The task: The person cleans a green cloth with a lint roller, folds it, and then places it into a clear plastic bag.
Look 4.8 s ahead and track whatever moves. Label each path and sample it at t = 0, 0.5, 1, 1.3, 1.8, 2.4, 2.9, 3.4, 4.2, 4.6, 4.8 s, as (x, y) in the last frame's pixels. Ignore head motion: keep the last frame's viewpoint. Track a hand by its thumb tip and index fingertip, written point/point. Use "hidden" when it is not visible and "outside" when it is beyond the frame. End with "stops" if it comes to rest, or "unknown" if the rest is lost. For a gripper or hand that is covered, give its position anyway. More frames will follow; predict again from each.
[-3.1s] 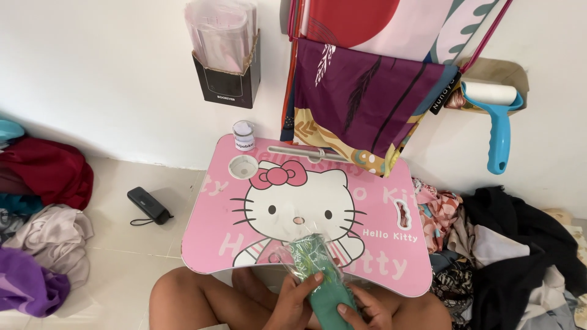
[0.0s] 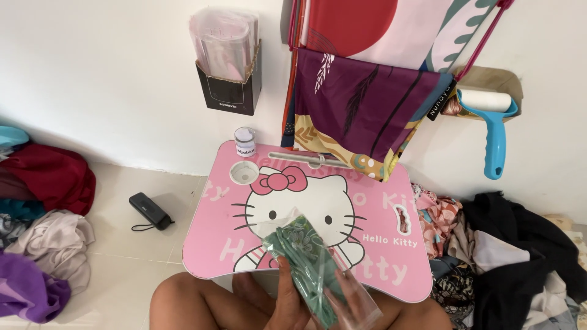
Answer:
green floral cloth: (308, 268) (313, 270) (326, 273) (325, 270) (324, 272) (339, 253) (337, 257) (334, 269) (335, 276) (305, 278) (314, 276)
clear plastic bag with label: (317, 273) (318, 274) (329, 276) (328, 275) (327, 275) (341, 260) (340, 266) (339, 272) (338, 276) (316, 280) (320, 280)
left hand: (280, 262)/(304, 250) (271, 265)/(299, 252) (298, 255)/(314, 255) (298, 257)/(315, 255) (294, 252)/(315, 249) (361, 302)/(339, 250) (369, 306)/(357, 271) (303, 253)/(283, 225) (273, 257)/(270, 240) (273, 264)/(288, 253) (283, 254)/(299, 251)
right hand: (347, 293)/(366, 264) (334, 304)/(334, 282) (319, 310)/(309, 293) (329, 305)/(317, 276) (333, 299)/(325, 269) (353, 292)/(350, 283) unknown

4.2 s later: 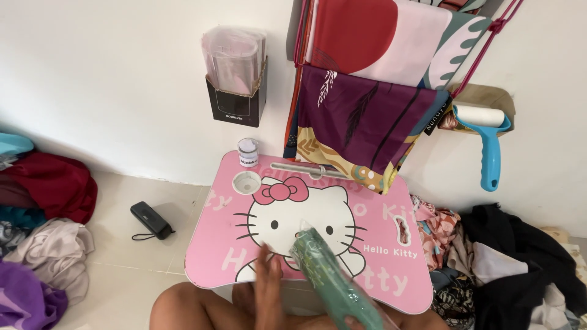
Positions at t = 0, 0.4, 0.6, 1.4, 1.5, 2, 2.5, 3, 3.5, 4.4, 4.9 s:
green floral cloth: (334, 282) (304, 285) (313, 282) (313, 267) (312, 267) (303, 258) (300, 254) (326, 231) (323, 244) (314, 237) (314, 236)
clear plastic bag with label: (337, 282) (315, 287) (319, 287) (325, 276) (324, 274) (315, 264) (305, 256) (332, 237) (321, 258) (313, 251) (314, 249)
left hand: (273, 263)/(270, 247) (273, 270)/(288, 259) (283, 260)/(298, 258) (285, 252)/(301, 248) (284, 253)/(301, 249) (272, 253)/(288, 246) (276, 267)/(287, 247) (312, 311)/(300, 277) (290, 292)/(305, 270) (281, 281)/(287, 272) (282, 277)/(287, 271)
right hand: (281, 319)/(276, 279) (309, 311)/(298, 288) (321, 312)/(302, 284) (332, 301)/(332, 275) (332, 293)/(328, 274) (344, 304)/(343, 283) (329, 279)/(322, 269) (330, 252)/(326, 232) (339, 296)/(342, 270) (341, 292)/(335, 278) (341, 287)/(338, 282)

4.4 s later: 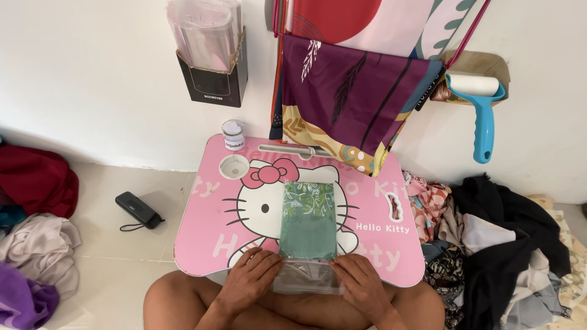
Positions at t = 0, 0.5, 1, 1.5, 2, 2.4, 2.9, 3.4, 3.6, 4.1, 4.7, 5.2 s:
green floral cloth: (308, 222) (308, 221) (311, 223) (312, 224) (312, 225) (312, 225) (317, 229) (320, 223) (314, 228) (310, 238) (306, 231) (305, 233)
clear plastic bag with label: (308, 237) (308, 234) (311, 233) (312, 227) (312, 226) (312, 227) (317, 231) (320, 223) (314, 229) (310, 240) (306, 233) (305, 235)
left hand: (276, 269)/(282, 259) (277, 264)/(282, 258) (278, 269)/(284, 260) (278, 258)/(277, 248) (274, 260)/(284, 255) (289, 269)/(288, 251) (293, 262)/(293, 247) (305, 204)/(296, 194) (302, 188)/(295, 186) (304, 195)/(297, 190) (328, 236)/(302, 204) (325, 241)/(302, 208)
right hand: (338, 274)/(331, 262) (337, 270)/(334, 265) (339, 273)/(339, 269) (341, 271)/(349, 264) (344, 273)/(335, 268) (333, 275)/(335, 265) (343, 269)/(341, 257) (353, 215)/(358, 205) (345, 202)/(347, 196) (340, 209)/(345, 203) (306, 201)/(302, 184) (302, 206)/(296, 193)

